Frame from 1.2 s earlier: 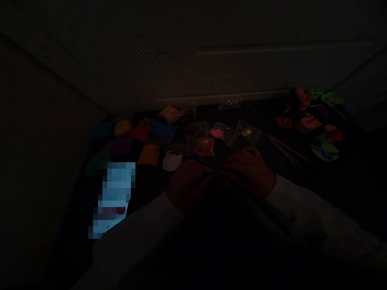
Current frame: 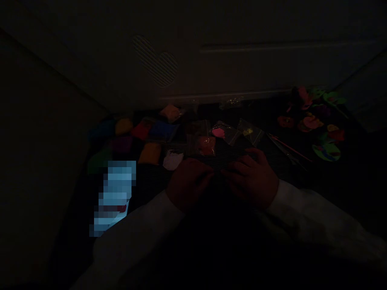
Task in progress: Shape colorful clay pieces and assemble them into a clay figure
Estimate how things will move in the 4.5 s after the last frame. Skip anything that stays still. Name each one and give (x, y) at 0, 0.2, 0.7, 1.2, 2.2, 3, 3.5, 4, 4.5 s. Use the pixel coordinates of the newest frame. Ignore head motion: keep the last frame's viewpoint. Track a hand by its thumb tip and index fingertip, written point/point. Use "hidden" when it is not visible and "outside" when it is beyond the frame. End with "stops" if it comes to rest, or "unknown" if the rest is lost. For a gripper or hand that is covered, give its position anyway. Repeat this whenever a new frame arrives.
left hand: (213, 175)/(213, 172) (213, 175)/(213, 172) (213, 175)/(213, 172) (213, 175)/(213, 172) (211, 174)/(215, 166) (213, 176)/(214, 170) (214, 172)/(214, 167) (213, 171)/(214, 167) (222, 173)/(222, 170)
right hand: (228, 180)/(223, 174) (228, 180)/(223, 174) (228, 181)/(222, 174) (231, 175)/(224, 171) (231, 173)/(224, 167) (232, 171)/(225, 167) (231, 179)/(218, 167) (231, 182)/(216, 170) (240, 168)/(230, 160)

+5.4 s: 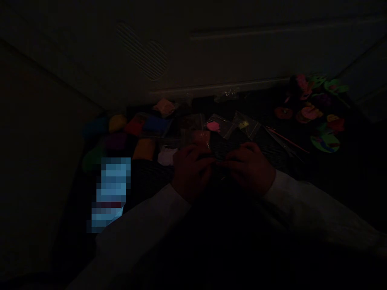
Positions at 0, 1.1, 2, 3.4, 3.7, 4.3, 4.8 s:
left hand: (211, 165)/(216, 161) (215, 169)/(219, 164) (213, 165)/(214, 162) (217, 173)/(218, 171) (206, 164)/(207, 162) (199, 158)/(200, 158) (198, 159)/(200, 158)
right hand: (230, 169)/(218, 164) (236, 162)/(226, 158) (236, 162)/(226, 159) (225, 175)/(220, 169) (230, 166)/(224, 162) (232, 170)/(223, 162) (234, 170)/(223, 160)

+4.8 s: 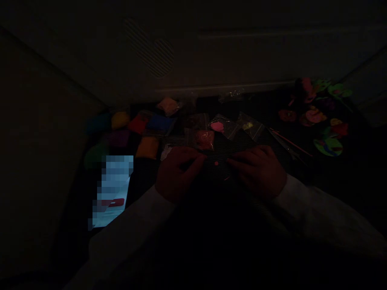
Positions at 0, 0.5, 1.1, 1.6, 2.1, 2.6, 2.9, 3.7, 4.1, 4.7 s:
left hand: (203, 159)/(204, 158) (203, 159)/(204, 158) (203, 159)/(204, 158) (203, 159)/(204, 159) (204, 159)/(205, 159) (205, 160)/(205, 159) (212, 166)/(212, 161) (225, 174)/(226, 170) (223, 174)/(224, 172) (223, 174)/(225, 169)
right hand: (238, 171)/(227, 161) (239, 172)/(229, 164) (236, 171)/(228, 164) (235, 171)/(228, 165) (235, 170)/(228, 164) (240, 167)/(231, 161) (237, 170)/(232, 163) (231, 177)/(229, 174) stops

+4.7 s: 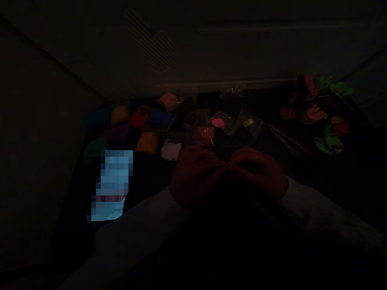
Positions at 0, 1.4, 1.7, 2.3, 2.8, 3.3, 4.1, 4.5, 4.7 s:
tiny pink clay ball: (227, 166) (224, 158) (225, 158) stops
left hand: (223, 170)/(225, 165) (198, 155)/(200, 150) (198, 156)/(202, 150) (201, 156)/(204, 151) (204, 157)/(206, 153) (204, 157)/(206, 154) (202, 157)/(204, 152) stops
right hand: (231, 170)/(229, 168) (233, 162)/(228, 158) (236, 166)/(228, 155) (235, 168)/(226, 158) (231, 161)/(227, 158) (235, 174)/(228, 169) (244, 157)/(235, 154) (250, 151)/(247, 144) (253, 145)/(252, 140)

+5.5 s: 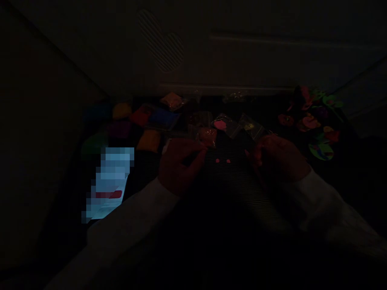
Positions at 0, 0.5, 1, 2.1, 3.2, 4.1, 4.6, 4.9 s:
right hand: (263, 143)/(258, 150) (270, 141)/(266, 150) (262, 146)/(258, 139) (232, 175)/(228, 172) (233, 183)/(226, 172) (232, 185)/(222, 171) (238, 181)/(229, 171) (236, 183)/(227, 173)

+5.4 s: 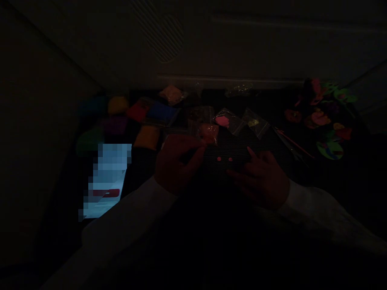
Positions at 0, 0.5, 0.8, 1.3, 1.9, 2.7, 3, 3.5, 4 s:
tiny pink clay ball: (219, 159) (219, 159) (219, 159) (219, 159) (219, 159) (219, 159) (223, 161) (229, 166) (229, 167)
left hand: (202, 151)/(204, 148) (203, 151)/(205, 148) (203, 151)/(204, 148) (203, 151)/(204, 148) (204, 151)/(205, 148) (216, 163)/(218, 156) (217, 168)/(221, 161) (222, 173)/(222, 162) (222, 172)/(222, 164)
right hand: (238, 183)/(228, 172) (236, 185)/(227, 173) (235, 185)/(226, 172) (235, 184)/(226, 172) (235, 183)/(226, 172) (241, 174)/(236, 169) (238, 171)/(234, 169) (232, 170)/(227, 165) (231, 172)/(227, 167)

